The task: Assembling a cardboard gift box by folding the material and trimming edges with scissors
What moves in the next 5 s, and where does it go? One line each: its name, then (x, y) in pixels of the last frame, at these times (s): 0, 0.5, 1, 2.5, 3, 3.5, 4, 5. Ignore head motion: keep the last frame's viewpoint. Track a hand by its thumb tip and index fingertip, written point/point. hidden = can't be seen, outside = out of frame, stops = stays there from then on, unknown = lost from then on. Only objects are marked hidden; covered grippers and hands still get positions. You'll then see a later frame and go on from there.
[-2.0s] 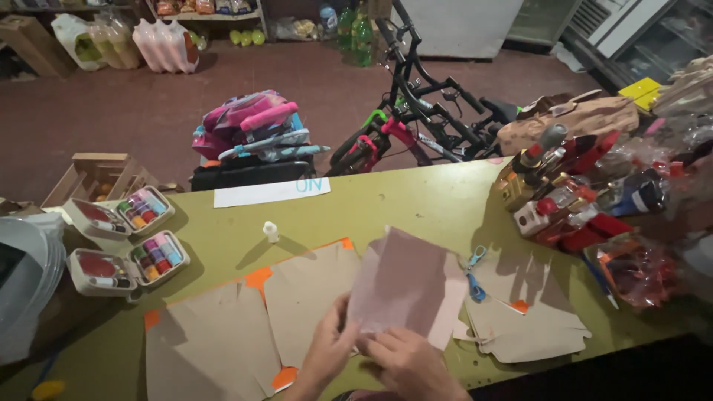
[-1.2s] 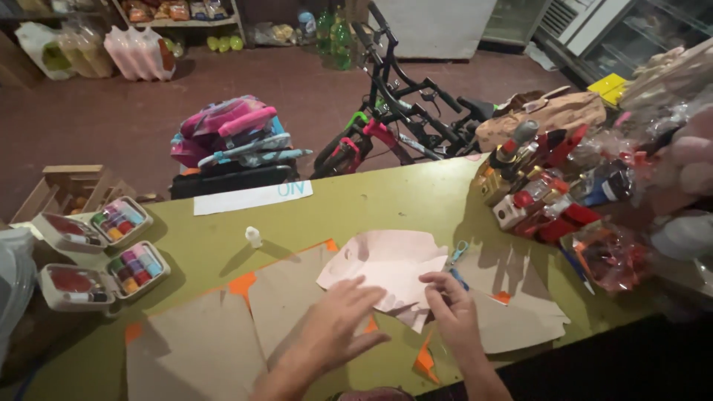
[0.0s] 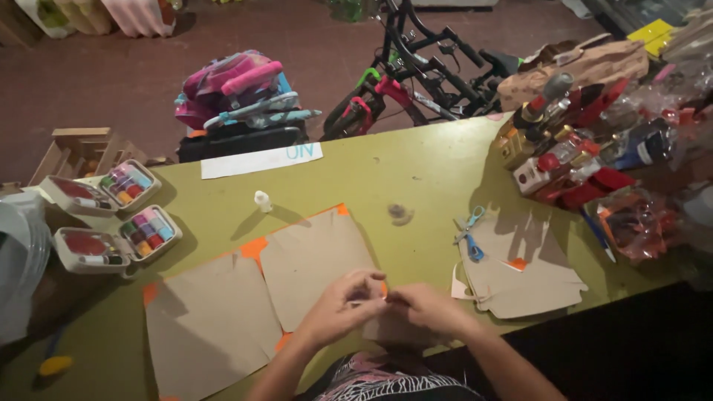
small folded cardboard piece with pale pink inside: (392, 323) (395, 317) (387, 317) (388, 325) (389, 328) (389, 326) (389, 325) (382, 306)
left hand: (381, 306)/(375, 305) (366, 325)/(372, 321) (382, 317)/(381, 318) (382, 331)/(394, 325) (382, 331)/(395, 322) (386, 333)/(393, 329) (387, 323)/(392, 320) (375, 298)/(380, 299)
right hand: (396, 309)/(395, 312) (421, 280)/(420, 262) (432, 293)/(427, 299) (411, 331)/(421, 328) (405, 330)/(415, 327) (404, 330)/(411, 326) (403, 328)/(411, 324) (573, 341)/(567, 311)

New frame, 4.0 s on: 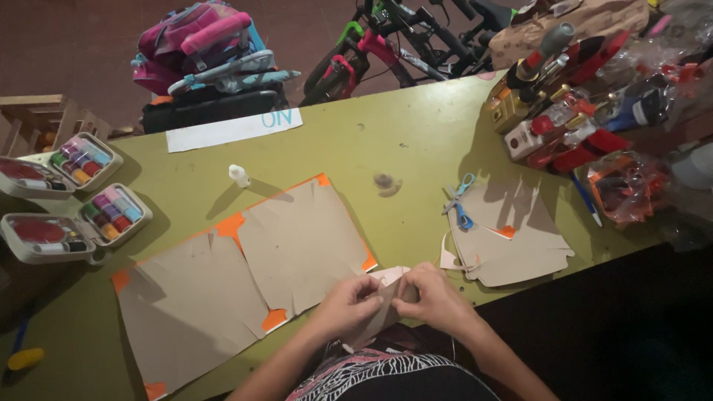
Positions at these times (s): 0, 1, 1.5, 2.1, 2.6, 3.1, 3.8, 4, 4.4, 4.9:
small folded cardboard piece with pale pink inside: (381, 303) (373, 283) (383, 272) (379, 277) (380, 266) (376, 267) (383, 286) (385, 287) (386, 295) (385, 298)
blue-handled scissors: (459, 200) (459, 200) (459, 200) (459, 200) (464, 190) (443, 209) (401, 260) (400, 270) (401, 275) (401, 279)
left hand: (379, 301)/(385, 298) (366, 276)/(371, 276) (371, 274)/(375, 270) (372, 270)/(376, 267) (373, 258)/(380, 244) (373, 264)/(381, 248) (382, 283)/(388, 259) (384, 290)/(389, 267) (384, 282)/(386, 275) (384, 284)/(388, 277)
right hand: (396, 305)/(404, 301) (592, 337)/(588, 305) unknown

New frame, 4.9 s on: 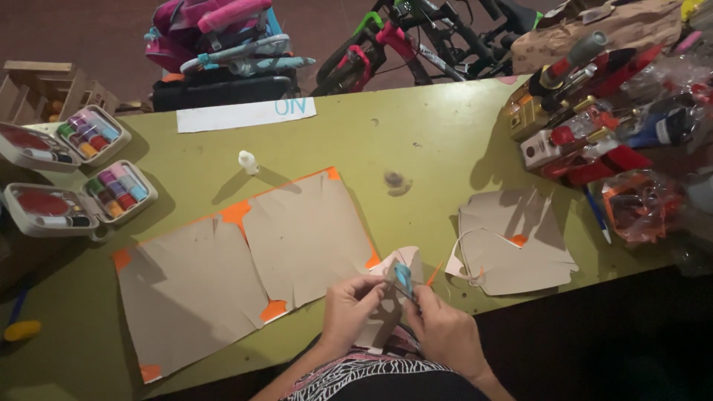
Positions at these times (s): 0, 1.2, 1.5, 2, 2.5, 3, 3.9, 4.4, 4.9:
blue-handled scissors: (403, 285) (410, 289) (425, 304) (458, 357) hidden hidden (427, 311) (426, 309) (417, 309)
right hand: (407, 305)/(414, 297) (417, 309)/(423, 303) (423, 311)/(425, 301) (450, 361)/(424, 360) (445, 374)/(422, 351) (443, 383)/(424, 364) (437, 324)/(426, 328) (433, 322)/(426, 326) (421, 329)/(416, 323)

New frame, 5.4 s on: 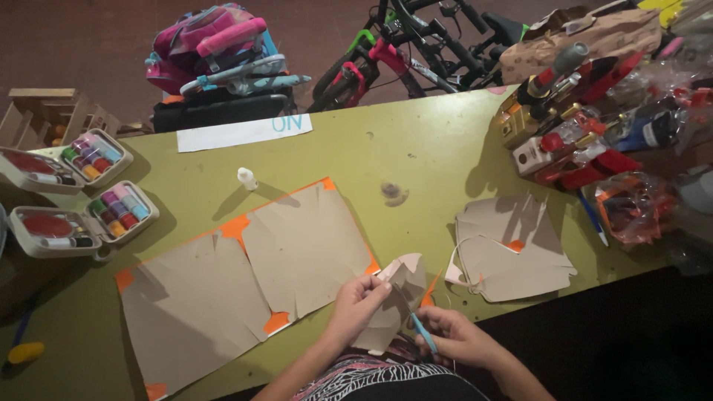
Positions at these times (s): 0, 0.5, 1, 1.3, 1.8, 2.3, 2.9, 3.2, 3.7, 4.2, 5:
small folded cardboard piece with pale pink inside: (393, 303) (393, 303) (372, 268) (369, 252) (385, 274) (376, 265) (380, 258) stops
blue-handled scissors: (414, 320) (414, 319) (436, 309) (464, 292) (444, 293) (432, 271) (402, 309) (400, 312) (400, 312) (393, 308) (405, 314)
left hand: (390, 288)/(388, 299) (391, 285)/(392, 293) (355, 251)/(348, 243) (364, 271)/(352, 260) (371, 289)/(360, 253) (356, 264)/(366, 278) (361, 274)/(360, 273) (367, 280)/(364, 268) (374, 284)/(369, 275) (375, 281)/(371, 273) (381, 283)/(376, 273)
right hand: (416, 341)/(408, 329) (417, 339)/(409, 329) (440, 340)/(415, 322) (462, 318)/(436, 292) (441, 290)/(432, 281) (420, 278)/(427, 257) (407, 321)/(389, 327) (407, 321)/(386, 329) (404, 315)/(387, 327) (384, 327)/(377, 321) (409, 325)/(388, 330)

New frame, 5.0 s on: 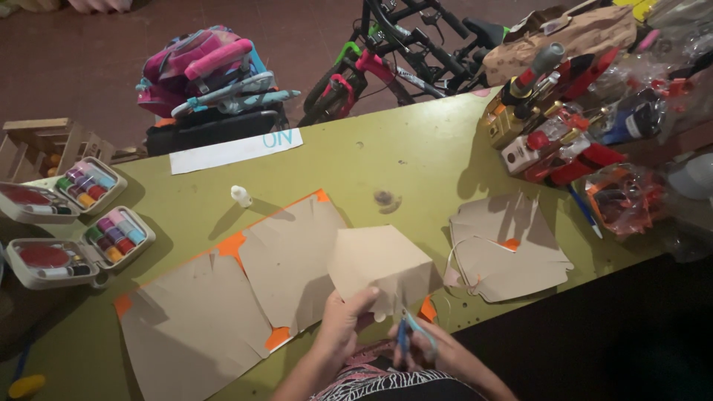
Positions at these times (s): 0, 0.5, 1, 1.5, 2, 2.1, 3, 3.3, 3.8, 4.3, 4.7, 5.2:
small folded cardboard piece with pale pink inside: (380, 265) (369, 269) (354, 266) (362, 266) (360, 262) (362, 264) (368, 268) (362, 260) stops
blue-handled scissors: (404, 320) (485, 289) (444, 294) (404, 329) (405, 330) (405, 330) (398, 328) (400, 333) (434, 295) (418, 282) stops
left hand: (379, 291)/(373, 281) (353, 279)/(350, 266) (385, 301)/(388, 302) (380, 292)/(385, 299) (383, 300)/(389, 313) (384, 304)/(388, 316) (386, 301)/(380, 306) (374, 288)/(374, 284) (365, 277)/(368, 272) (374, 292)/(367, 276) (378, 291)/(376, 285) (378, 295)/(379, 304)
right hand: (408, 331)/(388, 337) (465, 294)/(467, 276) (430, 307)/(419, 291) (412, 345)/(394, 350) (413, 340)/(395, 351) (413, 337)/(396, 350) (392, 348)/(386, 342) (401, 363)/(399, 349) (430, 306)/(437, 292) (420, 294)/(411, 275) (394, 309)/(395, 304) (401, 313)/(396, 304)

